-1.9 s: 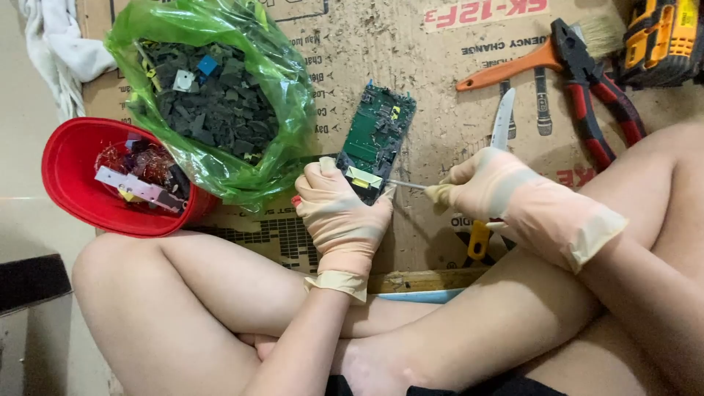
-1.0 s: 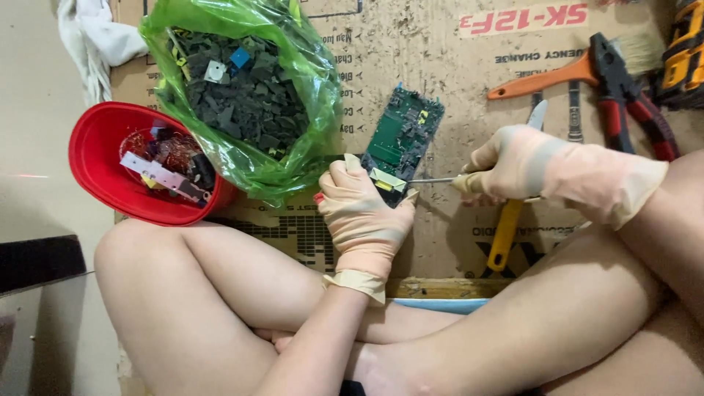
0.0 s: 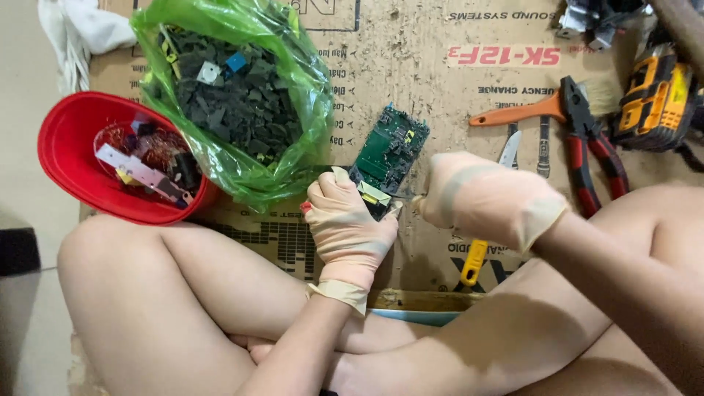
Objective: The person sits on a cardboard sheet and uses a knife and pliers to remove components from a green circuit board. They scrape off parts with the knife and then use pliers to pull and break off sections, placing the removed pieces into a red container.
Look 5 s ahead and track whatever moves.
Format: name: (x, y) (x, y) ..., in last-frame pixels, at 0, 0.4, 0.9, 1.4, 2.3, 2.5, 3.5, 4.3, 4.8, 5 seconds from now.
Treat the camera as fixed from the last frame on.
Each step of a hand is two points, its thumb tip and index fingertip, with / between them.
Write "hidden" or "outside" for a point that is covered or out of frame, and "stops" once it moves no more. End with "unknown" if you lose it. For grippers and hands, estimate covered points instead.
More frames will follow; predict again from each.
large green circuit board: (377, 185) (381, 187) (381, 185) (380, 177) (382, 181) (378, 174) (390, 209) stops
screwdriver with amber handle: (429, 204) (433, 210) (434, 221) (464, 173) (450, 184) (441, 186) (437, 197) (405, 238) (422, 239) (423, 245)
left hand: (396, 214)/(344, 174) (403, 211)/(349, 175) (404, 208)/(348, 177) (410, 168)/(377, 160) (346, 142)/(321, 110) (399, 204)/(331, 149) (379, 235)/(369, 183) (381, 233)/(370, 184) (387, 231)/(374, 180) (388, 229)/(374, 181)
right hand: (429, 203)/(443, 211) (437, 222)/(436, 220) (435, 239)/(437, 228) (464, 173)/(468, 183) (448, 190)/(451, 196) (443, 190)/(437, 187) (444, 191)/(448, 213) (401, 256)/(419, 253) (411, 247)/(404, 255) (399, 258)/(424, 276)

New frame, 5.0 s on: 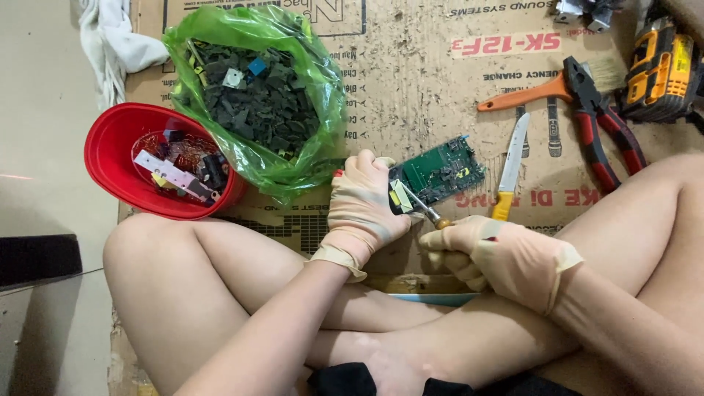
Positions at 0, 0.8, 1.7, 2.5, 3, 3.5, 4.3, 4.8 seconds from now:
screwdriver with amber handle: (440, 222) (427, 225) (465, 185) (459, 185) (461, 201) (456, 201) (455, 161) (456, 163)
left hand: (404, 213)/(390, 166) (408, 217)/(392, 167) (404, 210)/(379, 164) (399, 222)/(380, 174) (399, 221)/(380, 178) (400, 221)/(380, 177) (407, 214)/(379, 168) (407, 208)/(375, 174)
right hand: (417, 237)/(442, 252) (418, 237)/(419, 245) (486, 201)/(501, 209) (469, 196)/(479, 198) (484, 203)/(487, 213) (480, 213)/(481, 219) (476, 169)/(487, 166) (497, 163)/(502, 157)

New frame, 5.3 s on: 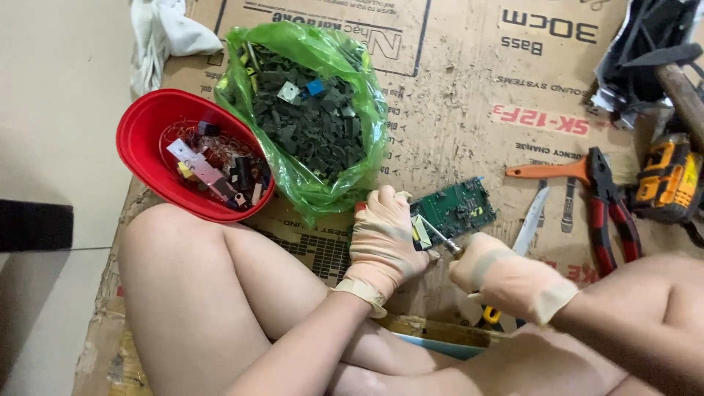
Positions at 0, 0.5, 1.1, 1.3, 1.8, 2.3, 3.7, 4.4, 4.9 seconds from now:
large green circuit board: (427, 225) (438, 225) (439, 216) (442, 219) (443, 217) (443, 217) (443, 215) (449, 220) (438, 226)
screwdriver with amber handle: (456, 251) (481, 249) (473, 223) (466, 215) (459, 192) hidden hidden (439, 198) (444, 215)
left hand: (429, 242)/(403, 200) (438, 253)/(414, 200) (452, 232)/(402, 201) (453, 231)/(400, 190) (450, 225)/(393, 181) (446, 233)/(395, 182) (454, 227)/(394, 184) (453, 232)/(380, 193) (448, 246)/(360, 200)
right hand: (467, 276)/(474, 283) (478, 269)/(488, 268) (472, 232)/(483, 227) (472, 221)/(478, 209) (491, 204)/(494, 199) (457, 234)/(484, 246) (495, 180)/(500, 199) (456, 206)/(474, 219) (470, 188)/(500, 201)

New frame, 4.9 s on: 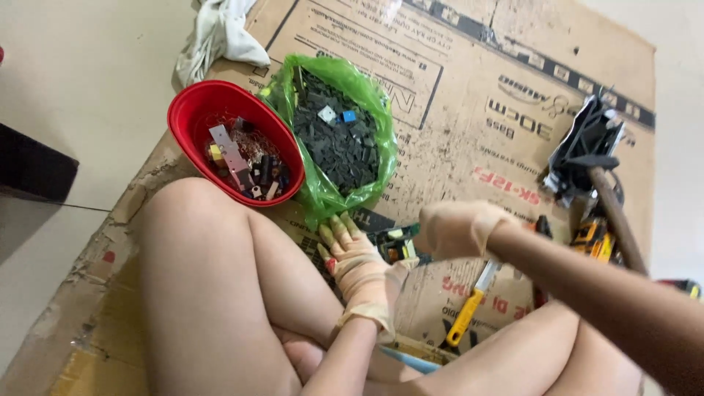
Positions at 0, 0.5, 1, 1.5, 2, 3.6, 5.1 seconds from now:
screwdriver with amber handle: (416, 238) (417, 253) (414, 259) (411, 266) (407, 272) hidden (400, 275)
left hand: (416, 264)/(345, 213) (405, 271)/(346, 219) (408, 266)/(343, 218) (399, 269)/(340, 220) (393, 270)/(341, 221) (403, 270)/(339, 223) (401, 278)/(343, 221)
right hand: (438, 222)/(462, 234) (419, 265)/(438, 273) (402, 273)/(434, 281) (415, 278)/(426, 282) (407, 279)/(421, 283) (427, 273)/(436, 282) (398, 278)/(416, 281)

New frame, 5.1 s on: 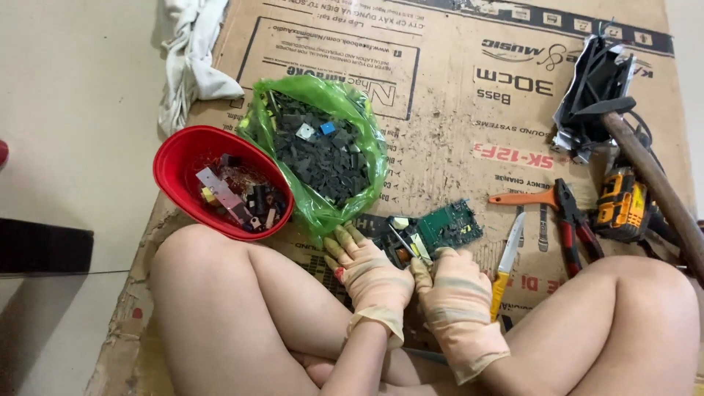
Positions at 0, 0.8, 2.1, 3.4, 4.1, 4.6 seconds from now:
large green circuit board: (424, 239) (419, 240) (399, 242) (392, 243) (407, 236) (416, 233)
screwdriver with amber handle: (420, 261) (436, 229) (475, 246) stops
small circuit board piece: (394, 224) (399, 219) (380, 213) (383, 215) (482, 166) (489, 215)
left hand: (417, 267)/(347, 223) (415, 264)/(345, 221) (408, 263)/(336, 223) (397, 261)/(320, 222) (409, 261)/(328, 221) (423, 256)/(347, 217)
right hand: (416, 267)/(436, 265) (437, 238)/(431, 234) (381, 219)/(383, 211) (391, 233)/(390, 225) (489, 166)/(485, 163) (517, 199)/(501, 209)

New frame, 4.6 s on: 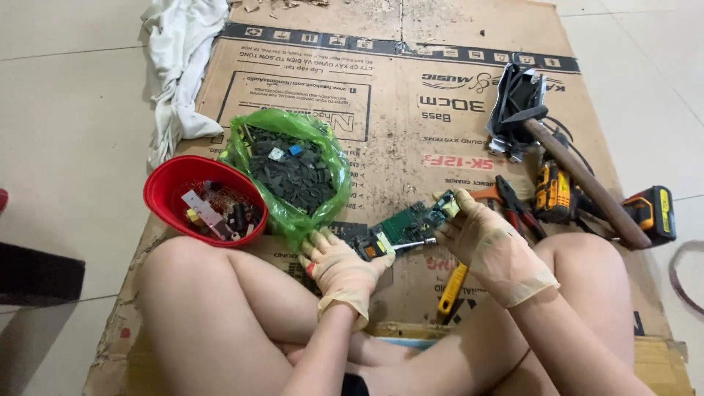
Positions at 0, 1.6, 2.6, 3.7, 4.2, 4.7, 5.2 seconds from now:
knife with yellow handle: (461, 267) (461, 267) (342, 198) (314, 211) (315, 209) (317, 187) (309, 201)
small circuit board piece: (443, 208) (347, 209) (327, 208) (315, 201) (317, 199) (323, 199) (314, 203)
left hand: (394, 255)/(323, 228) (367, 191)/(363, 198) (321, 202)/(330, 203) (306, 193)/(315, 197) (306, 192)/(315, 198) (313, 186)/(327, 196) (305, 186)/(317, 196)
right hand: (456, 183)/(448, 197) (414, 220)/(408, 236) (366, 203)/(356, 190) (336, 214)/(314, 186) (336, 214)/(315, 188) (333, 191)/(325, 172) (327, 204)/(310, 179)

